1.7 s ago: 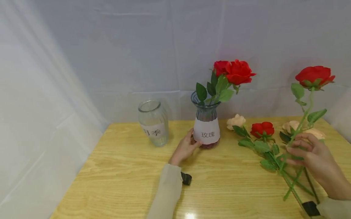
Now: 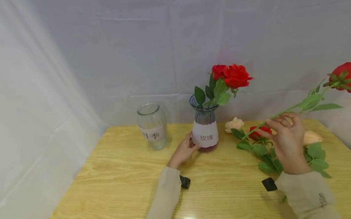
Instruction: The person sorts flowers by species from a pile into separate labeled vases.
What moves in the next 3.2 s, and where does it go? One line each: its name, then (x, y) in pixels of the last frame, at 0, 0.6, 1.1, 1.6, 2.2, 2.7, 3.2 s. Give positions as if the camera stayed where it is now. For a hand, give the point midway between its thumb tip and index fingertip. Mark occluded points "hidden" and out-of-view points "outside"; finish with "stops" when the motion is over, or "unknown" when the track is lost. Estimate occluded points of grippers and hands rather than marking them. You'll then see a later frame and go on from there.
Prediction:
red rose with light green stem: (305, 103) (298, 100) (292, 94) (289, 91) (286, 86) (279, 82) hidden
right hand: (265, 117) (258, 110) (254, 102) (247, 97) (243, 92) (230, 91) unknown

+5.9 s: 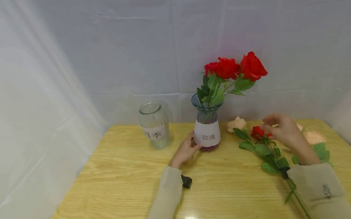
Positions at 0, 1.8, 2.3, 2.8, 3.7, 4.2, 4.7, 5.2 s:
wide-open red rose: (270, 154) (270, 154) (270, 154) (270, 154) (277, 148) (282, 137) (285, 127) (289, 123)
right hand: (253, 122) (277, 159) (276, 168) (275, 173) (279, 164) (278, 155) (277, 147) (272, 141)

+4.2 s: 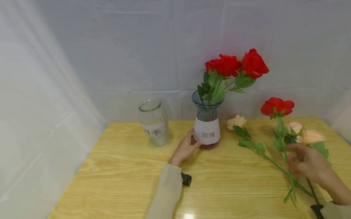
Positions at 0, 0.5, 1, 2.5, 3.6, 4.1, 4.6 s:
wide-open red rose: (282, 135) (285, 126) (290, 122) (300, 110) (286, 89) (266, 76) (228, 75)
right hand: (278, 154) (276, 146) (271, 139) (268, 115) (254, 87) (229, 87) (207, 99)

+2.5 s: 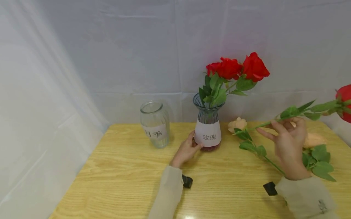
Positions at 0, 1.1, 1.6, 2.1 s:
wide-open red rose: (301, 113) (287, 92) (267, 79) (229, 78)
right hand: (269, 118) (255, 90) (230, 90) (208, 101)

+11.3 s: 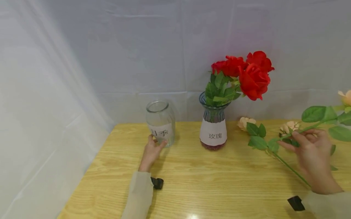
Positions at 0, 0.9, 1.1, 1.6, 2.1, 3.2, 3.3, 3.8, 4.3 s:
large peach rose: (324, 121) (303, 127) (295, 129) (282, 130) (268, 129) (242, 129) (240, 128) (227, 122) (212, 107)
right hand: (288, 130) (266, 130) (259, 128) (247, 125) (231, 125) (205, 123) (203, 123) (193, 114) (182, 103)

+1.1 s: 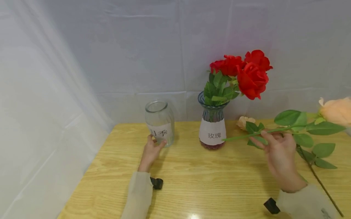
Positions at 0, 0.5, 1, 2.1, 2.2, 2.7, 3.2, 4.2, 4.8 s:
large peach rose: (293, 128) (281, 129) (267, 128) (241, 128) (239, 128) (226, 122) (211, 107) (176, 86) (163, 100)
right hand: (258, 127) (245, 124) (230, 124) (204, 123) (202, 123) (192, 114) (180, 103) (163, 99) (162, 107)

